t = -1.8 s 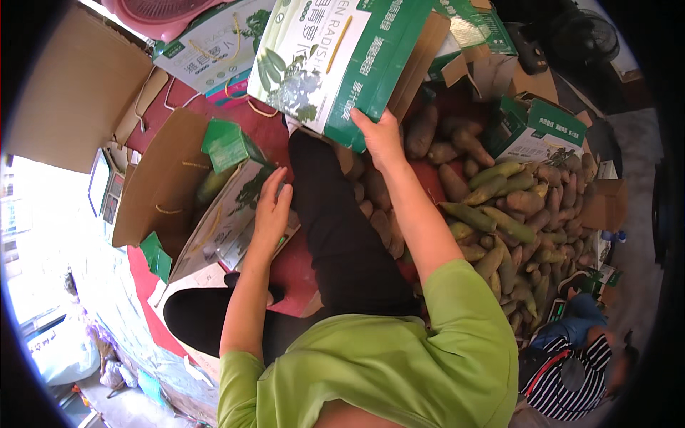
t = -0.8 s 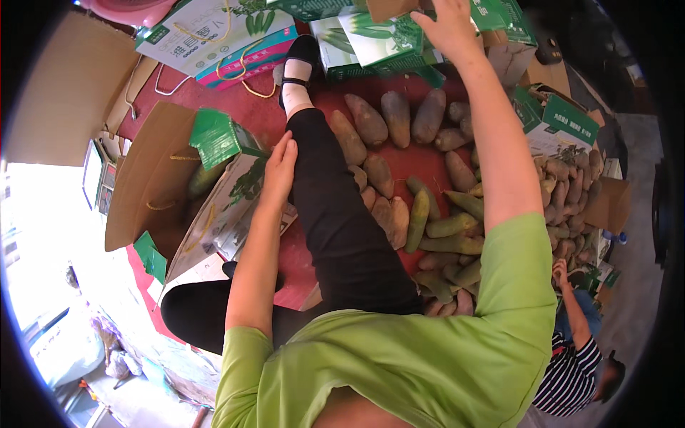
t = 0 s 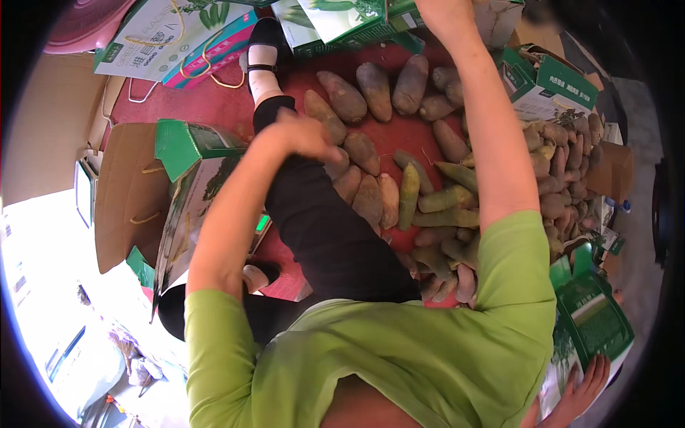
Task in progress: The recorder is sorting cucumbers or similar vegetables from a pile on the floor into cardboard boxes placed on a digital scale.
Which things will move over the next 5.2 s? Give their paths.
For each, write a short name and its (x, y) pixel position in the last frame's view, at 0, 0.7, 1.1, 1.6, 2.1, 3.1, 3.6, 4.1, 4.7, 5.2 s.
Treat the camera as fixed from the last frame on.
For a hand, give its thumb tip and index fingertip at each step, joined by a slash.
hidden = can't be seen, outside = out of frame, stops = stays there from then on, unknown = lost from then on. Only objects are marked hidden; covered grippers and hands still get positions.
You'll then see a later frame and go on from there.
brown sweet potato: (367, 203) (367, 203) hidden hidden hidden (132, 231) (173, 232) stops
left hand: (340, 156)/(330, 147) (329, 212)/(321, 183) (280, 220)/(272, 193) (235, 276)/(228, 255) (122, 297)/(118, 289) (128, 289)/(125, 281) (130, 290)/(128, 282) (126, 288)/(123, 281) (123, 288)/(122, 278) (121, 288)/(121, 276)
right hand: outside (379, 160)/(381, 147) (368, 179)/(373, 171) (354, 172)/(362, 159) (415, 171)/(428, 158) (114, 230)/(105, 185) (125, 219)/(115, 196) (380, 117)/(376, 104) (416, 206)/(423, 200) (420, 177)/(432, 162)

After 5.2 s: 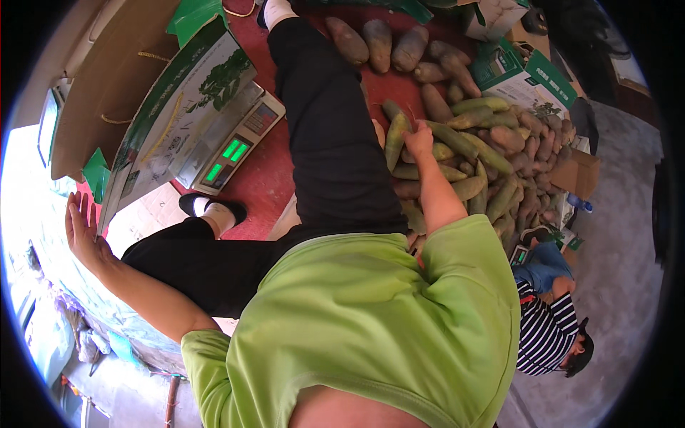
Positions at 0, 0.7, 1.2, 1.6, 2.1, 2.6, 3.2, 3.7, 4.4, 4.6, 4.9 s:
green and white carton with green side flaps: (152, 107) (152, 107) (142, 112) (140, 113) (140, 119) stops
yellowish green radish: (395, 140) (404, 130) (417, 124) outside (157, 98) stops
left hand: (70, 207)/(73, 196) (88, 201)/(93, 191) (122, 208)/(125, 201) (121, 203)/(125, 196) (122, 203)/(127, 197) (87, 204)/(92, 193) (59, 221)/(61, 208) (60, 222)/(62, 211) (169, 258)/(167, 248) (180, 256)/(179, 245) (182, 255)/(184, 245)
right hand: (402, 132)/(415, 121) (396, 135)/(408, 119) (418, 121)/(428, 105) outside (147, 56)/(144, 20) (399, 77)/(400, 69) (392, 168)/(394, 163) (393, 158)/(394, 154) (381, 150)/(382, 149) (381, 151)/(381, 148) (384, 145)/(381, 140)

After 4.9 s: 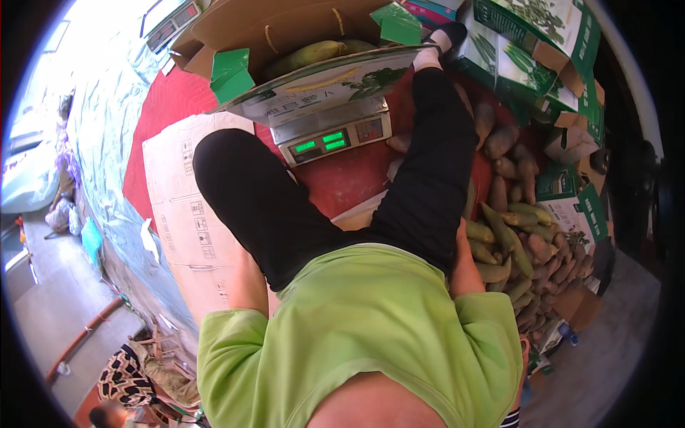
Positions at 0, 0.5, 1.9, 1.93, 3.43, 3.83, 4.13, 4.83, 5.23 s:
green and white carton with brown inner flaps: (538, 32) (538, 32) (538, 32) (538, 32) (538, 32) (538, 32) (538, 32) (538, 32) (538, 12)
green and white carton with green side flaps: (305, 64) (305, 64) (299, 53) (299, 53) (217, 290) (194, 300) stops
left hand: (240, 193)/(244, 187) (246, 183)/(255, 179) (216, 93)/(230, 88) (217, 90)/(232, 85) (179, 309)/(186, 296) (157, 289)/(163, 280) (138, 287)/(142, 280) (316, 92)/(322, 77) (306, 111)/(306, 99)
right hand: (442, 208)/(441, 204) (466, 189)/(464, 184) (428, 27)/(418, 39) (428, 26)/(417, 39) (223, 248)/(231, 234) (193, 204)/(197, 204) (310, 54)/(305, 54) (553, 83)/(552, 79) (550, 54)/(550, 58)

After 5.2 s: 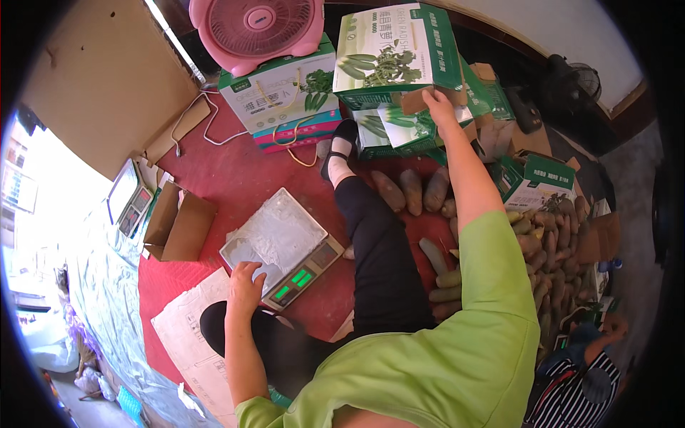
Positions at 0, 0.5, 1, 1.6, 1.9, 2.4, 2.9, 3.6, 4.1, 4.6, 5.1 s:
green and white carton with brown inner flaps: (396, 56) (397, 65) (423, 95) (327, 154) (244, 201) (234, 245) (237, 249) (239, 245) (244, 237) (244, 237) (251, 234)
left hand: (263, 275)/(259, 266) (269, 279)/(267, 268) (270, 282)/(266, 270) (221, 267)/(216, 257) (230, 269)/(234, 267) (251, 284)/(242, 269) (264, 287)/(249, 264) (289, 294)/(278, 265) (152, 318)/(156, 304) (202, 299)/(200, 287) (227, 290)/(225, 269)
right hand: (422, 90)/(428, 90) (434, 75)/(440, 77) (492, 113)/(481, 112) (439, 147)/(422, 138) (292, 186)/(294, 192) (300, 213)/(298, 204) (294, 205)/(281, 195) (307, 208)/(297, 206) (378, 187)/(371, 178) (455, 280)/(454, 275) (489, 290)/(488, 282)

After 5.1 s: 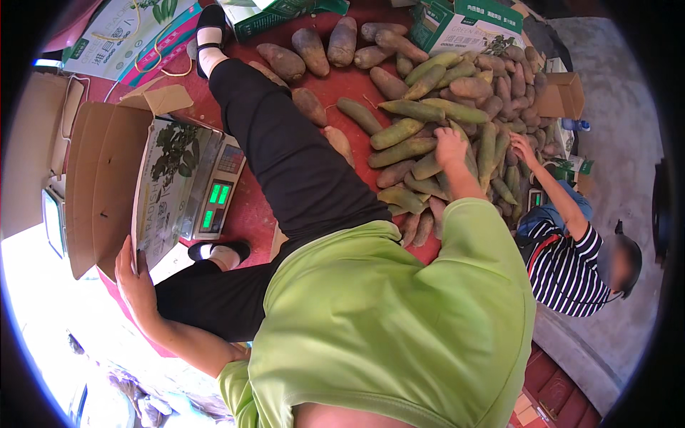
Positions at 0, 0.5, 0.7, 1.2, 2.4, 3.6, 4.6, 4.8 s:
thick green radish: (429, 165) (429, 165) (420, 169) (410, 166) (135, 224) hidden hidden hidden
short green radish: (396, 134) (396, 134) (396, 134) (396, 134) (396, 134) (396, 134) (389, 115) (377, 88)
left hand: (140, 256)/(128, 237) (162, 253)/(132, 227) (163, 252)/(134, 222) (168, 242)/(139, 214) (176, 247)/(141, 217) (170, 248)/(137, 214) (175, 246)/(138, 215) (177, 243)/(140, 214)
right hand: (440, 144)/(437, 134) (456, 161)/(449, 142) (453, 168)/(446, 147) (443, 163)/(437, 138) (139, 209)/(130, 200) (394, 140)/(383, 127) (400, 126)/(394, 106) (387, 90)/(391, 69)

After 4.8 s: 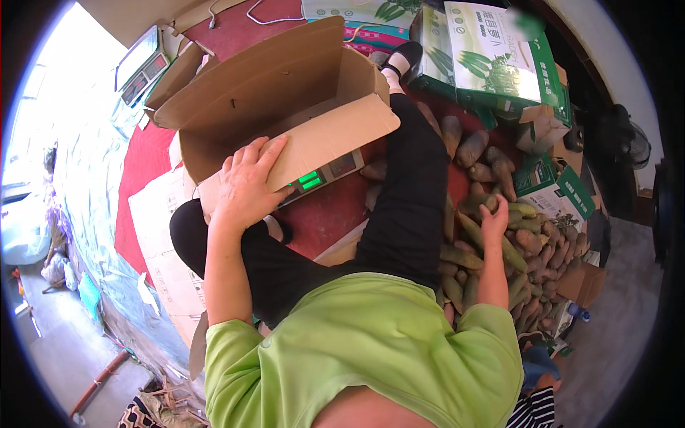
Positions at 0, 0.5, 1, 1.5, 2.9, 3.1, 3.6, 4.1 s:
green and white carton with brown inner flaps: (273, 116) (269, 121) (282, 110) (286, 113) (289, 107) (284, 107) (276, 110) (273, 110)
short green radish: (483, 201) (420, 55) (323, 95) (279, 120) stops
long green radish: (460, 257) (460, 257) (460, 257) (460, 257) (453, 254) (456, 249) (478, 201) (471, 84)
left hand: (286, 187)/(284, 137) (287, 188)/(283, 138) (286, 191)/(284, 140) (276, 186)/(277, 135) (273, 182)/(276, 132) (278, 187)/(277, 134) (287, 186)/(281, 136) (287, 186)/(280, 136)
right hand: (484, 206)/(497, 194) (459, 71)/(473, 33) (265, 108)/(262, 102) (432, 91)/(430, 76) (472, 254)/(485, 257) (470, 246)/(483, 248) (469, 210)/(482, 199) (476, 61)/(497, 36)

